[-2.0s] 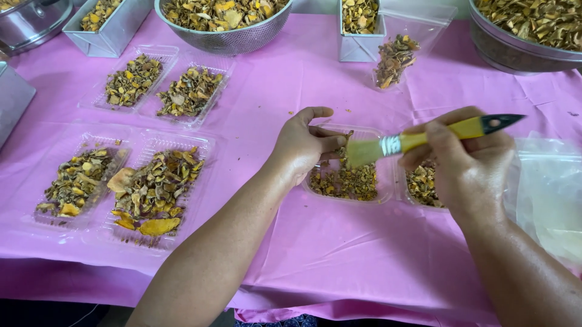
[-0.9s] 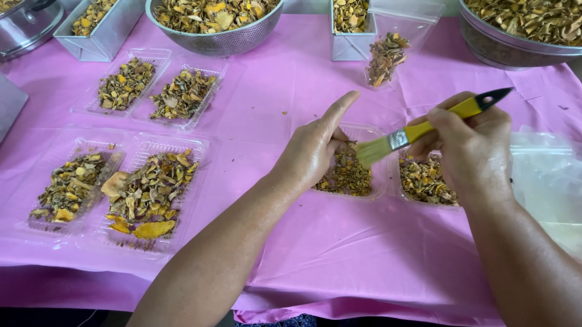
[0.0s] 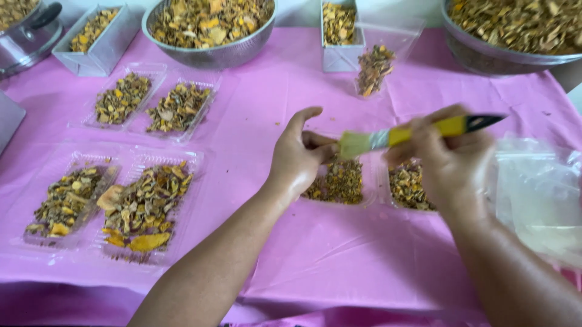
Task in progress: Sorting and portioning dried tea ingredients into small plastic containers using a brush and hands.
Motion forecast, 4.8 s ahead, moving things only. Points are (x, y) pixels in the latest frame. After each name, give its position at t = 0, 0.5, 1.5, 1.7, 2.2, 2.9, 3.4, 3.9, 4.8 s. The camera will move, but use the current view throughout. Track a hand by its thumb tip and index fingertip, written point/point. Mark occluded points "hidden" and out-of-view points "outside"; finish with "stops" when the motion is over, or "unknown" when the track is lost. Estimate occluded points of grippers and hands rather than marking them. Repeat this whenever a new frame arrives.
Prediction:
yellow-handled paintbrush: (418, 133) (396, 151) (420, 135) (440, 129) (507, 89) (495, 93) (462, 107) (434, 118) (404, 136)
small dried tea piece: hidden hidden hidden hidden hidden hidden hidden (344, 154) (332, 145)
left hand: (337, 149)/(322, 111) (336, 142)/(316, 121) (334, 143)/(315, 122) (340, 140)/(321, 114) (413, 172)/(431, 155) (341, 193)/(353, 187) (321, 178)/(325, 180) (342, 158)/(342, 150) (333, 149)/(329, 121)
right hand: (418, 116)/(415, 129) (389, 135)/(393, 150) (415, 123)/(416, 126) (434, 115)/(434, 125) (513, 73)/(501, 89) (498, 77)/(491, 91) (466, 91)/(466, 101) (435, 105)/(438, 114) (407, 120)/(409, 129)

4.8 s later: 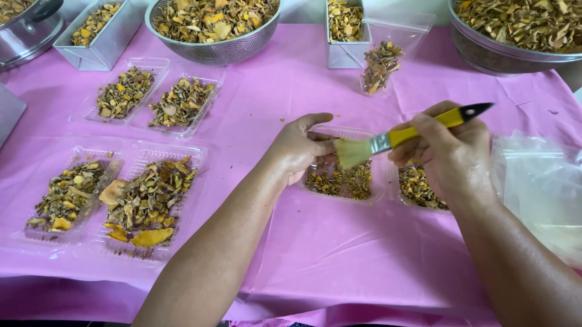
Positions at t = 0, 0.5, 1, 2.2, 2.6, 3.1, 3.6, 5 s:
yellow-handled paintbrush: (411, 134) (419, 133) (416, 127) (425, 130) (468, 109) (504, 92) (484, 99) (403, 143)
left hand: (338, 147)/(333, 118) (325, 152)/(338, 96) (334, 149)/(331, 88) (338, 135)/(313, 105) (339, 137)/(329, 108) (429, 180)/(427, 178) (348, 196)/(355, 180) (330, 160)/(328, 115)
right hand: (415, 117)/(416, 126) (420, 117)/(420, 126) (416, 116)/(416, 120) (425, 116)/(423, 124) (469, 95)/(465, 104) (510, 79)/(502, 89) (488, 85)/(488, 92) (399, 132)/(401, 137)

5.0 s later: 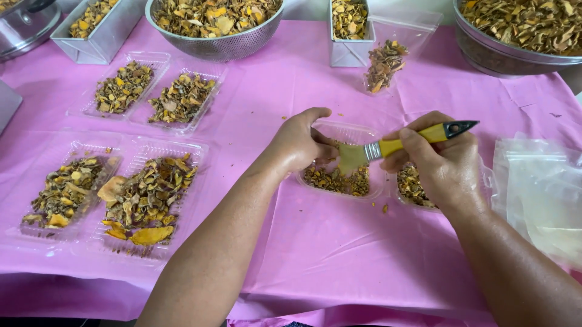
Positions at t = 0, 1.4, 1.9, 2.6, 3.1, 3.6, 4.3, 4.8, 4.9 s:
yellow-handled paintbrush: (406, 143) (492, 99) (494, 102) (490, 104) (474, 105) (424, 128) (507, 93) (489, 97) (488, 97)
small dried tea piece: (385, 209) (385, 209) hidden hidden (350, 144) (339, 138) hidden hidden hidden
left hand: (332, 158)/(330, 112) (414, 169)/(445, 162) (388, 231)/(401, 234) (361, 209)/(370, 224) (346, 144)/(348, 145) (343, 141)/(339, 134) (383, 154)/(384, 159) (319, 181)/(343, 182) (320, 180)/(337, 171)
right hand: (403, 131)/(405, 137) (496, 88)/(495, 95) (496, 88)/(495, 93) (494, 90)/(492, 98) (480, 91)/(475, 100) (428, 113)/(424, 114) (509, 83)/(514, 86) (494, 85)/(498, 87) (493, 85)/(495, 87)

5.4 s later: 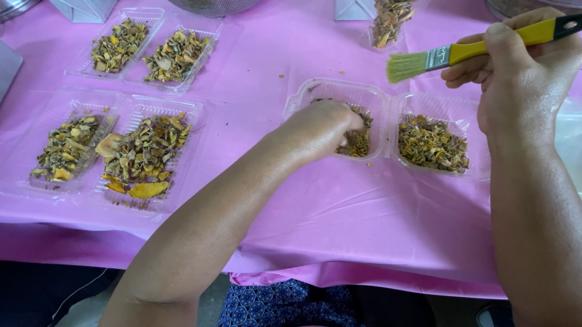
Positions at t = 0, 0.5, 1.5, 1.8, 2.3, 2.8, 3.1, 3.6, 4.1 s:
yellow-handled paintbrush: (489, 46) (493, 44) (496, 43) (494, 43) (419, 80) (419, 83) (413, 94) (412, 83) (539, 26)
small dried tea piece: hidden hidden hidden hidden (335, 108) (335, 100) (336, 101) (334, 99) (400, 95)
left hand: (332, 141)/(342, 142) (333, 143)/(345, 148) (336, 148)/(351, 153) (342, 134)/(344, 136) (330, 112)/(338, 102) (334, 100)/(336, 91) (336, 98)/(336, 91) (336, 104)/(336, 93) (399, 103)/(401, 100)
right hand: (493, 32)/(501, 33) (496, 31)/(497, 39) (497, 27)/(497, 37) (493, 28)/(493, 38) (422, 65)/(421, 70) (422, 68)/(420, 75) (413, 78)/(416, 88) (416, 68)/(415, 78) (549, 20)/(532, 27)

